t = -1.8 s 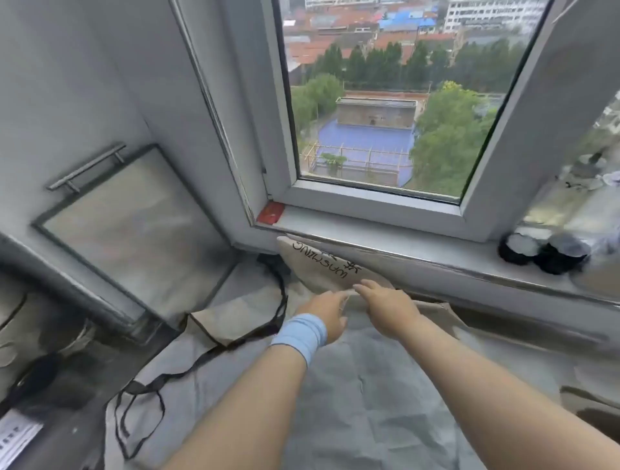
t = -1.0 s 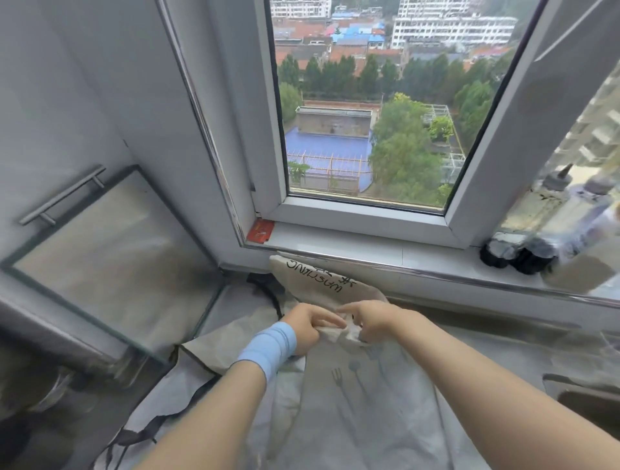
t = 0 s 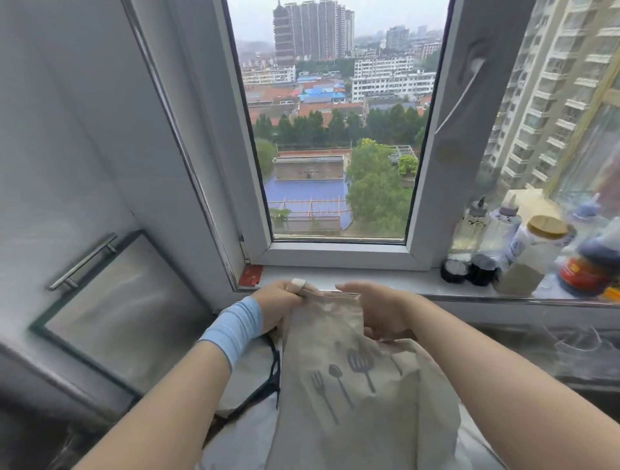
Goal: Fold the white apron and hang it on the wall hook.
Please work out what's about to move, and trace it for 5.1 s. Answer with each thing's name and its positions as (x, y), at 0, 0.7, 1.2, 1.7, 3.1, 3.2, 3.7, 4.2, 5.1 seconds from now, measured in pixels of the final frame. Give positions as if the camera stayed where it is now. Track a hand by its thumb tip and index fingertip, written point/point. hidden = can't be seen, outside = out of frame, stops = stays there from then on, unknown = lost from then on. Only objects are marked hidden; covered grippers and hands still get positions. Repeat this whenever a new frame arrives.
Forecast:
white apron with cutlery print: (358, 397) (367, 388) (369, 409) (348, 418) (346, 465) outside outside outside outside
left hand: (309, 306)/(321, 302) (330, 319)/(319, 286) (315, 411)/(310, 413) (345, 442)/(327, 410) outside outside outside outside outside
right hand: (339, 297)/(350, 317) (363, 315)/(343, 295) (357, 409)/(347, 376) (349, 435)/(337, 402) outside outside outside outside outside

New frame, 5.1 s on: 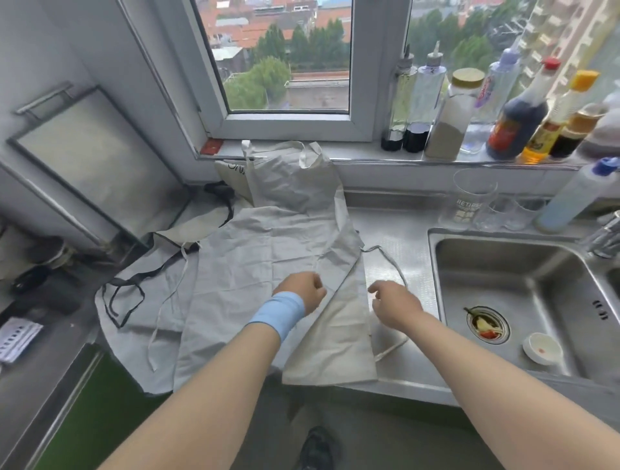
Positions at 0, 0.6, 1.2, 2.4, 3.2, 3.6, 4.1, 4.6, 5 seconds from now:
white apron with cutlery print: (276, 271) (280, 258) (286, 264) (291, 261) (293, 257) (296, 256) (280, 262) (274, 269) (254, 269)
left hand: (321, 289)/(320, 295) (370, 254)/(370, 264) (275, 233)/(278, 236) (280, 228)/(287, 225) (300, 238)/(303, 228) (301, 248)/(295, 225) (256, 269)/(258, 254) (209, 332)/(201, 331) (184, 316)/(187, 303)
right hand: (377, 299)/(369, 290) (378, 265)/(381, 273) (344, 232)/(341, 234) (312, 223)/(298, 210) (338, 238)/(341, 238) (325, 240)/(321, 217) (289, 264)/(287, 243) (281, 321)/(271, 302) (247, 334)/(247, 327)

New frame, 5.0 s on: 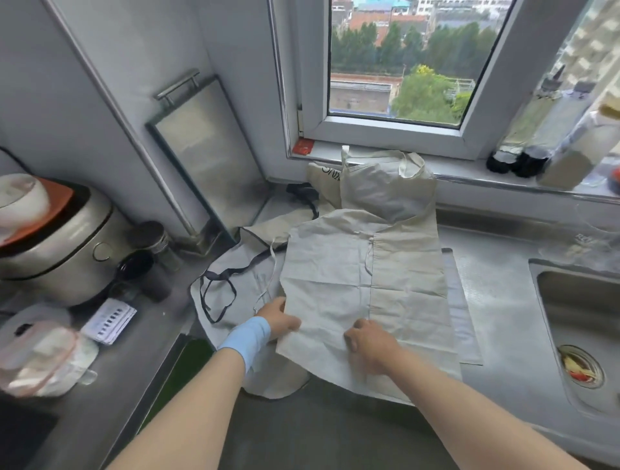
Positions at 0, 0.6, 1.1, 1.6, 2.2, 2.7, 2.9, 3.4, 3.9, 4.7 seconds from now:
white apron with cutlery print: (366, 281) (416, 282) (414, 285) (395, 261) (408, 248) (410, 255) (411, 251) (407, 243) (411, 261) (412, 283)
left hand: (299, 323)/(295, 307) (452, 341)/(449, 316) (390, 287)/(391, 283) (378, 257)/(381, 250) (419, 218)/(424, 216) (417, 231)/(422, 229) (416, 234)/(422, 237) (395, 212)/(403, 214) (406, 259)/(410, 259) (371, 367)/(360, 374)
right hand: (355, 348)/(349, 339) (437, 303)/(434, 306) (432, 295)/(416, 271) (394, 259)/(382, 243) (416, 210)/(407, 214) (470, 211)/(466, 215) (469, 207)/(460, 208) (411, 230)/(405, 237) (427, 260)/(417, 247) (414, 355)/(397, 325)

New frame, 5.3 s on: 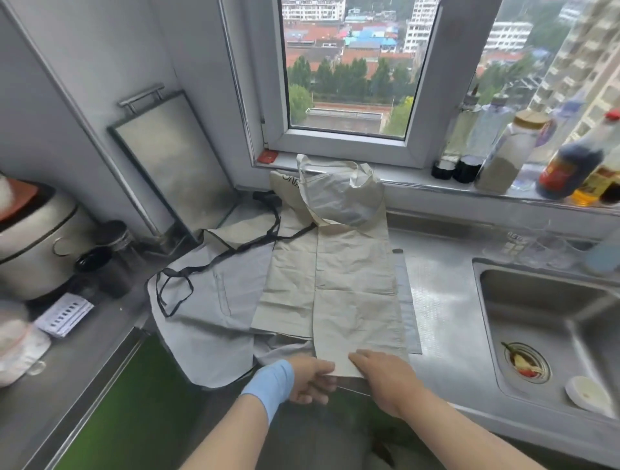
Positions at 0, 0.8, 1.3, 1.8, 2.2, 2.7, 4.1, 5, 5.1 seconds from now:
white apron with cutlery print: (354, 271) (356, 276) (351, 278) (350, 268) (346, 271) (345, 281) (343, 269) (336, 275) (338, 275)
left hand: (337, 366)/(335, 385) (325, 273)/(334, 270) (323, 289)/(331, 280) (325, 254)/(322, 259) (311, 272)/(307, 268) (324, 262)/(329, 256) (318, 239)/(324, 236) (335, 355)/(340, 311) (333, 347)/(348, 323)
right hand: (371, 379)/(352, 360) (379, 274)/(380, 279) (372, 286)/(365, 279) (319, 228)/(323, 237) (327, 220)/(325, 220) (367, 250)/(361, 252) (357, 230)/(349, 233) (366, 349)/(355, 304) (367, 345)/(354, 306)

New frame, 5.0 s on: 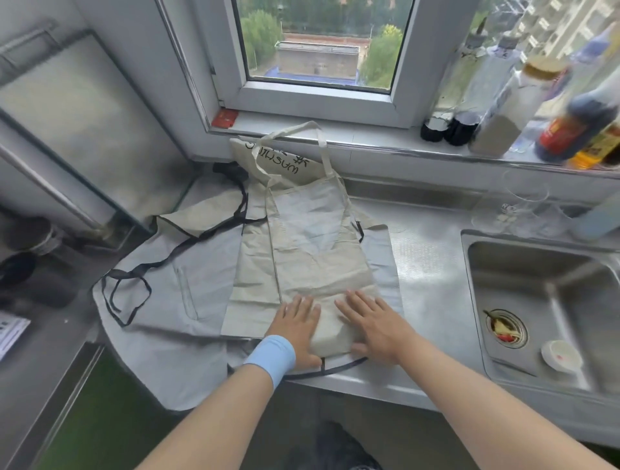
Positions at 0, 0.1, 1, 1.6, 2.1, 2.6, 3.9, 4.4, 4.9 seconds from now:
white apron with cutlery print: (315, 266) (317, 268) (320, 266) (324, 272) (322, 271) (319, 272) (321, 253) (311, 254) (312, 249)
left hand: (318, 358)/(321, 306) (315, 350)/(330, 320) (310, 313)/(311, 317) (296, 262)/(300, 243) (314, 292)/(313, 266) (292, 325)/(304, 284) (320, 255)/(317, 234) (290, 253)/(287, 231) (306, 272)/(296, 254)
right hand: (350, 347)/(338, 298) (351, 343)/(336, 301) (349, 317)/(366, 320) (352, 257)/(349, 257) (334, 299)/(335, 284) (342, 307)/(328, 277) (337, 232)/(337, 223) (325, 249)/(324, 231) (329, 268)/(331, 257)

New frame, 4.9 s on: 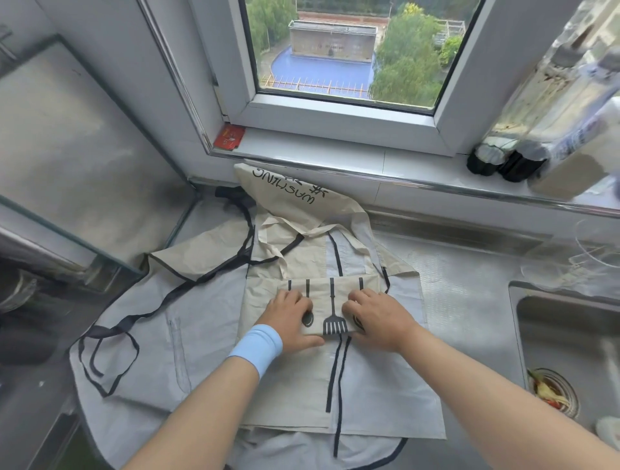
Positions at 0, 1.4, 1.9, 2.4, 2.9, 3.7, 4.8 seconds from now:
white apron with cutlery print: (329, 306) (326, 290) (323, 285) (332, 282) (332, 275) (215, 239) (134, 181)
left hand: (322, 338)/(309, 310) (307, 302)/(306, 295) (299, 275)/(297, 277) (326, 291)/(332, 270) (320, 287)/(329, 269) (218, 261)/(223, 258) (164, 217)/(181, 187)
right hand: (350, 333)/(352, 316) (351, 292)/(353, 293) (348, 275)/(359, 273) (352, 273)/(348, 263) (359, 276)/(353, 275) (261, 223)/(227, 188) (147, 172)/(129, 160)

